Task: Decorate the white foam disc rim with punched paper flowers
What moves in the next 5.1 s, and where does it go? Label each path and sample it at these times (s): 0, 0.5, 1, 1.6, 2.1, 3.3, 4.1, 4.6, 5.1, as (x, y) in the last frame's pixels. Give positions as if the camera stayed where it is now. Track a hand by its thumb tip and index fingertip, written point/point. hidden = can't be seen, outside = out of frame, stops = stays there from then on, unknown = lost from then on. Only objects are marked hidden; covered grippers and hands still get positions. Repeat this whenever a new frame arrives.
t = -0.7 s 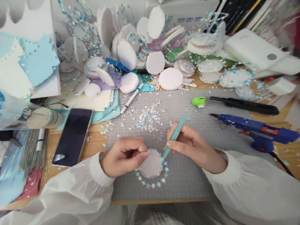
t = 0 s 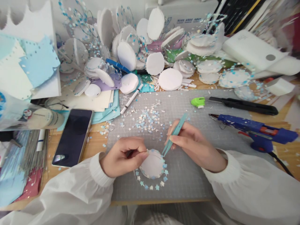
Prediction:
teal tweezers: (175, 134) (181, 125) (185, 135) (186, 130) (183, 127) (183, 155) (179, 141) (184, 138) (162, 180)
left hand: (148, 153)/(139, 163) (145, 150)/(133, 160) (147, 152)/(137, 161) (144, 144)/(150, 154) (138, 134)/(144, 147) (150, 147)/(148, 147) (148, 146)/(147, 149) (148, 146)/(150, 149) (141, 151)/(146, 159)
right hand: (171, 136)/(174, 138) (176, 128)/(177, 126) (171, 133)/(171, 134) (171, 128)/(172, 129) (171, 126)/(172, 129) (169, 151)/(173, 156) (168, 143)/(173, 142) (172, 140)/(178, 140) (159, 173)/(156, 182)

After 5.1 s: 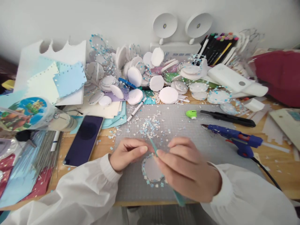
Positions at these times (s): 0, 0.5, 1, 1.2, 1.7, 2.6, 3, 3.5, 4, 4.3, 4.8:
teal tweezers: (164, 169) (140, 165) (151, 159) (173, 146) (172, 149) (171, 148) (172, 139) (168, 147) (173, 137) (169, 146) (170, 140)
left hand: (147, 148)/(150, 157) (142, 143)/(141, 155) (143, 137)/(134, 153) (140, 134)/(143, 149) (131, 126)/(133, 137) (132, 127)/(133, 137) (134, 129)/(134, 138) stops
right hand: (162, 163)/(160, 171) (165, 159)/(155, 160) (151, 151)/(143, 148) (160, 143)/(154, 141) (162, 151)/(161, 150) (161, 149)/(160, 149) (164, 142)/(165, 141) (160, 147)/(159, 147) (165, 140)/(167, 139) (160, 147)/(160, 146) (162, 143)/(163, 143)

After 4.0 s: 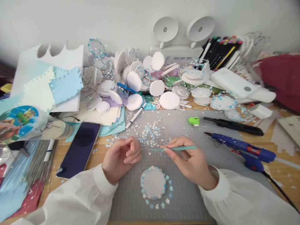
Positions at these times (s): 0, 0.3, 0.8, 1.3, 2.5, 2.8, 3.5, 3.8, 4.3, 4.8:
teal tweezers: (175, 149) (171, 159) (172, 152) (171, 159) (173, 159) (172, 157) (173, 163) (174, 156) (171, 157) (177, 151)
left hand: (133, 140)/(131, 151) (133, 139)/(131, 150) (133, 139)/(132, 149) (133, 140)/(131, 149) (133, 140)/(132, 150) (133, 140)/(131, 150) (133, 140)/(131, 149) (133, 140)/(131, 150) (133, 140)/(131, 149) (148, 154)/(150, 154)
right hand: (167, 151)/(168, 151) (160, 159)/(160, 159) (163, 154)/(164, 156) (161, 160)/(161, 161) (163, 158)/(162, 160) (164, 158)/(163, 159) (163, 160)/(161, 165) (165, 156)/(166, 159) (162, 158)/(163, 160) (172, 152)/(176, 151)

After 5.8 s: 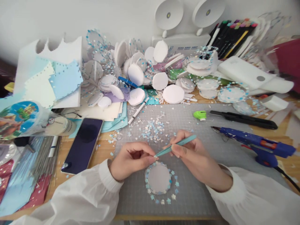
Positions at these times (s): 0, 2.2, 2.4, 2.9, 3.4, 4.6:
teal tweezers: (176, 146) (131, 177) (133, 175) (138, 175) (141, 175) (141, 176)
blue hot glue gun: (256, 143) hidden (255, 136) (193, 130) (192, 133) (191, 134)
tiny white paper flower: (155, 156) (147, 149) (150, 146) (153, 147) (155, 149) (156, 150)
left hand: (157, 158)/(157, 161) (150, 155)/(139, 168) (151, 155)/(140, 169) (155, 157)/(144, 172) (158, 159)/(146, 174) (157, 160)/(145, 175)

